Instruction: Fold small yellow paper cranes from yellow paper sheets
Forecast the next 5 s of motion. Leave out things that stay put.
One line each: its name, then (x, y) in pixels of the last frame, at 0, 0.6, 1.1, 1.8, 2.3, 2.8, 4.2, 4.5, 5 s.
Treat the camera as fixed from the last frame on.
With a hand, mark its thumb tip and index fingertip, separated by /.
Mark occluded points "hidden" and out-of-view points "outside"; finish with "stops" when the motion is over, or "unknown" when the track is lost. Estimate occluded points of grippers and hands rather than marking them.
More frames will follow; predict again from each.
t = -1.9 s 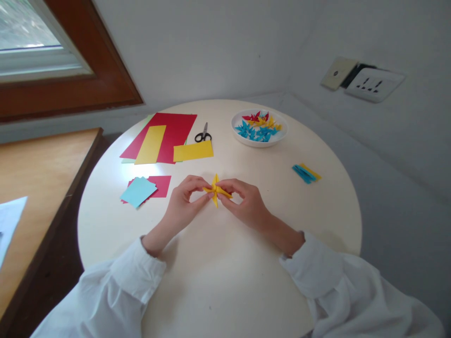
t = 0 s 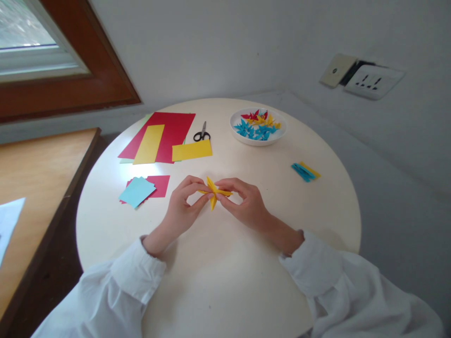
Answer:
left hand: (211, 194)/(213, 195) (212, 195)/(212, 196) (209, 189)/(214, 192) (205, 185)/(205, 174) (209, 192)/(209, 187) (210, 191)/(209, 193) (213, 191)/(213, 195) (216, 194)/(214, 197) (216, 194)/(213, 198)
right hand: (218, 194)/(214, 187) (218, 196)/(213, 188) (220, 190)/(219, 184) (224, 186)/(222, 186) (224, 191)/(219, 192) (215, 193)/(219, 191) (219, 190)/(223, 191) stops

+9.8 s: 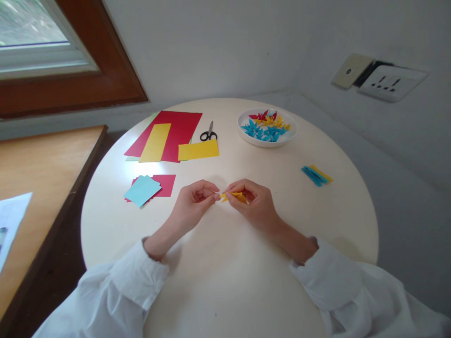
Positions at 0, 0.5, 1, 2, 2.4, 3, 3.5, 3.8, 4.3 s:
yellow paper crane: (228, 196) (227, 197) (226, 195) (223, 191) (223, 191) (222, 191) (219, 189) stops
left hand: (225, 194)/(219, 197) (227, 197)/(220, 196) (225, 196)/(218, 194) (224, 193)/(214, 191) (226, 196)/(214, 191) (226, 194)/(214, 189) (220, 194)/(216, 192) (220, 196)/(220, 187) (217, 195)/(220, 191)
right hand: (228, 195)/(231, 197) (227, 197)/(229, 198) (227, 194)/(228, 196) (224, 192)/(225, 193) (223, 193)/(223, 196) (224, 193)/(225, 195) (224, 192)/(224, 194) (226, 191)/(223, 192) (226, 192)/(226, 190)

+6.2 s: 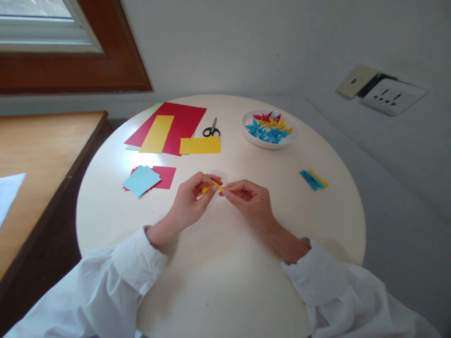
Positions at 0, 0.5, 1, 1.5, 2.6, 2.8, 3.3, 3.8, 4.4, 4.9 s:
left hand: (220, 187)/(215, 189) (219, 189)/(214, 190) (218, 189)/(216, 190) (217, 190)/(215, 191) (215, 187)/(213, 187) (215, 188)/(213, 187) (215, 188)/(213, 188) (218, 190)/(217, 189) (218, 192)/(217, 177) (215, 190)/(220, 184)
right hand: (222, 193)/(225, 194) (222, 194)/(227, 196) (221, 194)/(229, 197) (221, 195)/(228, 197) (223, 190)/(227, 184) (224, 190)/(229, 183) (224, 188)/(230, 174) (221, 193)/(225, 175) (225, 188)/(230, 171) (222, 190)/(227, 175)

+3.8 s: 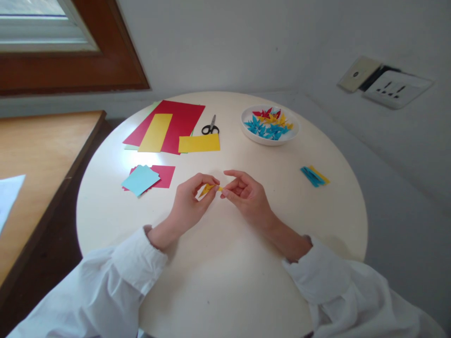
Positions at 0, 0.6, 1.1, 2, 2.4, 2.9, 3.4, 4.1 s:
yellow paper crane: (212, 188) (219, 184) (219, 184) (222, 183) (222, 179) (221, 181) (223, 183) (221, 187)
left hand: (217, 188)/(216, 187) (217, 190)/(217, 175) (214, 189)/(220, 183) (220, 188)/(223, 183) (220, 182)/(219, 180) (220, 184)/(220, 190) (217, 187)/(216, 182) (213, 187)/(218, 188)
right hand: (220, 191)/(224, 173) (224, 186)/(229, 169) (222, 189)/(226, 173) (223, 186)/(228, 174) (225, 186)/(227, 171) (226, 186)/(224, 186) (228, 184)/(226, 186) (224, 188)/(225, 189)

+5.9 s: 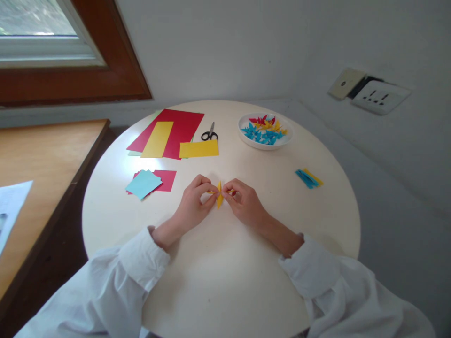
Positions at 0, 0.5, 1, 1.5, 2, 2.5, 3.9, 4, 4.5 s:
yellow paper crane: (220, 193) (219, 192) (220, 189) (222, 189) (221, 187) (222, 185) (220, 186) (220, 186) (216, 185)
left hand: (214, 194)/(218, 196) (214, 191)/(217, 193) (221, 188)/(221, 186) (219, 190)/(218, 186) (218, 188)/(215, 182) (217, 186)/(216, 184) (218, 185)/(221, 189) (216, 185)/(219, 187) (213, 187)/(216, 188)
right hand: (223, 192)/(223, 196) (223, 191)/(223, 194) (222, 191)/(223, 193) (224, 188)/(225, 188) (225, 186)/(228, 180) (228, 183)/(230, 177) (216, 200)/(221, 178) (217, 199)/(220, 178) (219, 191)/(220, 182)

